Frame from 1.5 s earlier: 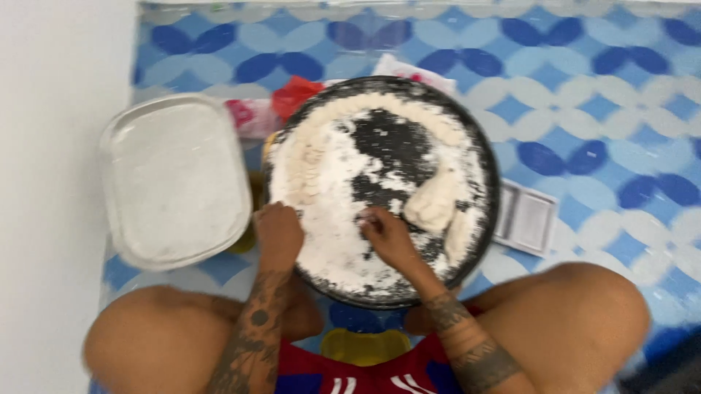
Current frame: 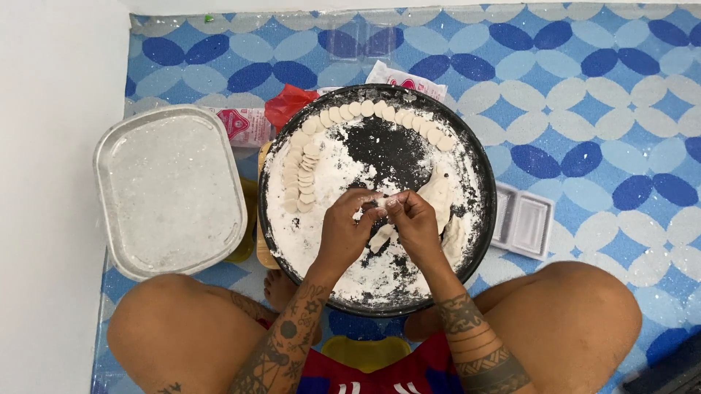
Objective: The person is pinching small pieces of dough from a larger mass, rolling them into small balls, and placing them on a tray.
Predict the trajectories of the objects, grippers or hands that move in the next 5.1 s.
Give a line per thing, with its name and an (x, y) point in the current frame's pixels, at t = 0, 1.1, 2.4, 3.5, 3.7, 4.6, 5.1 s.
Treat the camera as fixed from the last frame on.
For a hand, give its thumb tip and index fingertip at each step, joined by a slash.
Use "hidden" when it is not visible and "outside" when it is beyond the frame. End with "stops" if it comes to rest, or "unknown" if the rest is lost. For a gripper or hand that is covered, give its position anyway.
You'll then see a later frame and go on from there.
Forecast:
right hand: (390, 199)/(388, 205) (390, 200)/(386, 202) (379, 208)/(386, 182) (388, 200)/(392, 180) (391, 199)/(385, 187) (388, 205)/(391, 183) (384, 212)/(389, 186)

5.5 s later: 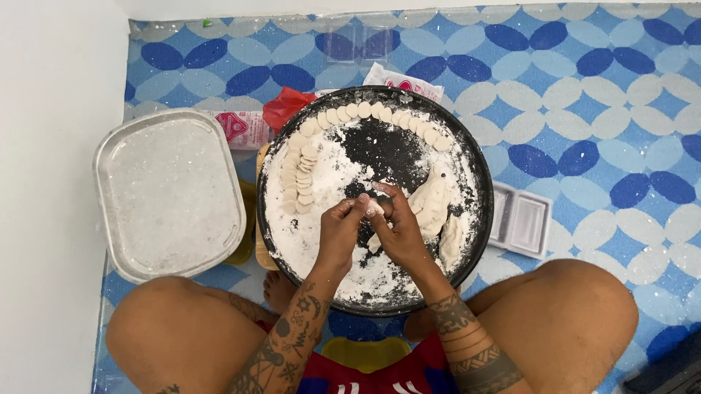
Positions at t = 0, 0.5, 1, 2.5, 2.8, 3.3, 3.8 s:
left hand: (366, 198)/(374, 207) (379, 195)/(380, 203) (367, 196)/(370, 202) (372, 201)/(371, 197) (378, 202)/(373, 196) (373, 206)/(367, 188) (381, 212)/(374, 196)
right hand: (372, 212)/(376, 185) (380, 214)/(384, 186) (372, 214)/(378, 185) (381, 205)/(380, 199) (380, 207)/(378, 198) (386, 207)/(386, 190) (387, 200)/(382, 203)

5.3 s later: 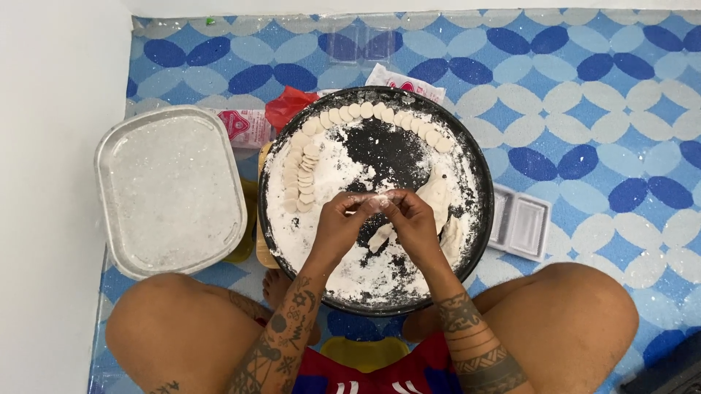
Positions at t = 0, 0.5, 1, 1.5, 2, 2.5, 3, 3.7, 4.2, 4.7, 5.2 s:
small dough disc: (379, 199) (376, 204) (375, 208) (353, 204) (310, 135) (312, 141) (314, 148) stops
small dough disc: hidden hidden hidden hidden hidden hidden hidden (364, 219) (319, 191) hidden hidden
short dough strip: (380, 236) (380, 236) (380, 236) (380, 236) (380, 236) (381, 238) (382, 208) (387, 226) (382, 225) (372, 230) (371, 229)
left hand: (377, 200)/(376, 196) (368, 192)/(375, 202) (365, 189)/(376, 202) (351, 206)/(353, 203) (313, 143)/(308, 137) (306, 147)/(305, 148) (369, 197)/(370, 184) (362, 223)/(374, 222) (323, 191)/(328, 191) (298, 215)/(292, 206) (292, 245)/(290, 247)
right hand: (382, 202)/(382, 197) (381, 205)/(386, 190) (379, 210)/(382, 193) (370, 229)/(372, 216) (377, 241)/(377, 227) (387, 244)/(376, 235) (379, 215)/(377, 208) (370, 224)/(365, 225) (381, 220)/(375, 228) (367, 233)/(365, 224) (365, 233)/(365, 224)

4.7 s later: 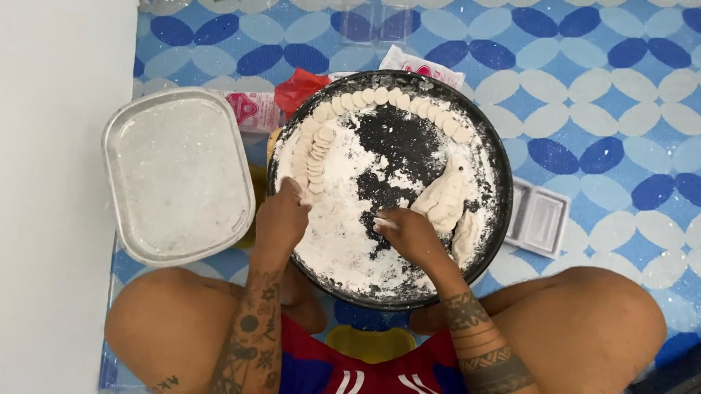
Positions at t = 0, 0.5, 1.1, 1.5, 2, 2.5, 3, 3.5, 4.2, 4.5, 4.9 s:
short dough strip: (384, 223) (383, 222) (385, 228) hidden hidden hidden (385, 240) stops
left hand: (307, 205)/(301, 196) (301, 234)/(298, 236) (295, 222)/(291, 226) (296, 225)/(293, 220) (295, 216)/(293, 218) (302, 212)/(300, 212) (377, 201)/(388, 197) (396, 208)/(394, 197) (398, 208)/(396, 191) (393, 206)/(396, 196) (395, 211)/(395, 189)
right hand: (379, 226)/(377, 216) (376, 226)/(376, 216) (379, 235)/(377, 217) (380, 238)/(376, 223) (380, 234)/(377, 220) (377, 230)/(374, 217) (387, 205)/(387, 190) (409, 189)/(393, 197) (404, 198)/(405, 182) (408, 197)/(399, 195) (399, 196)/(395, 192)

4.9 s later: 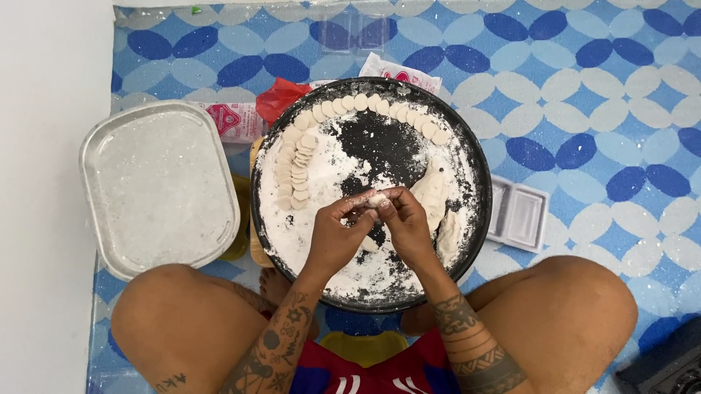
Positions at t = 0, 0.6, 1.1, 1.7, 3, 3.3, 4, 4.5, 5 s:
left hand: (377, 213)/(375, 192) (363, 213)/(376, 198) (369, 203)/(366, 191) (384, 207)/(381, 198) (354, 192)/(365, 194) (367, 197)/(363, 187) (362, 195)/(363, 195) (357, 193)/(370, 209) (368, 204)/(366, 193)
right hand: (380, 199)/(376, 195) (382, 199)/(378, 195) (388, 198)/(381, 183) (392, 198)/(387, 180) (372, 208)/(377, 193) (380, 202)/(383, 192) (375, 209)/(381, 183) (373, 208)/(375, 188) (381, 200)/(377, 199)

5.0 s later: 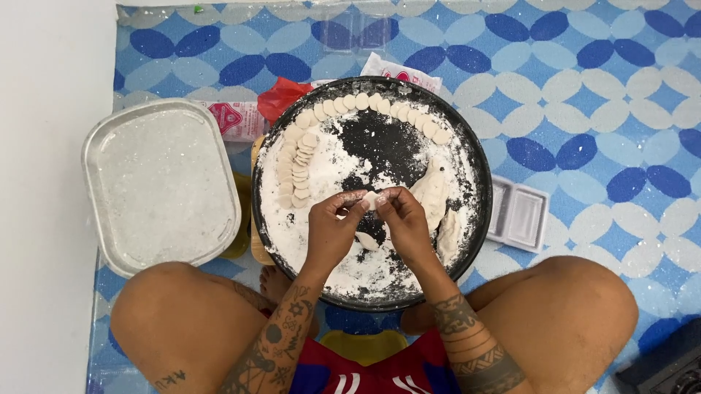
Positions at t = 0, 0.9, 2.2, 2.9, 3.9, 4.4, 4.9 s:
small dough disc: (371, 199) (374, 199) (337, 186) (308, 134) stops
small dough piece: hidden hidden hidden hidden (368, 203) (356, 207) (320, 190)
short dough strip: (367, 241) (367, 241) (363, 235) (374, 235) (377, 222) (370, 230) (370, 238)
left hand: (368, 202)/(367, 191) (380, 206)/(370, 195) (339, 189)/(338, 185) (310, 136)/(300, 134) (379, 209)/(382, 201) (359, 206)/(373, 207) (322, 193)/(319, 181)
right hand: (381, 199)/(378, 198) (374, 199)/(371, 199) (362, 240)/(363, 236) (372, 247)/(377, 237) (376, 211)/(368, 211) (369, 227)/(366, 234) (366, 253)/(367, 225)

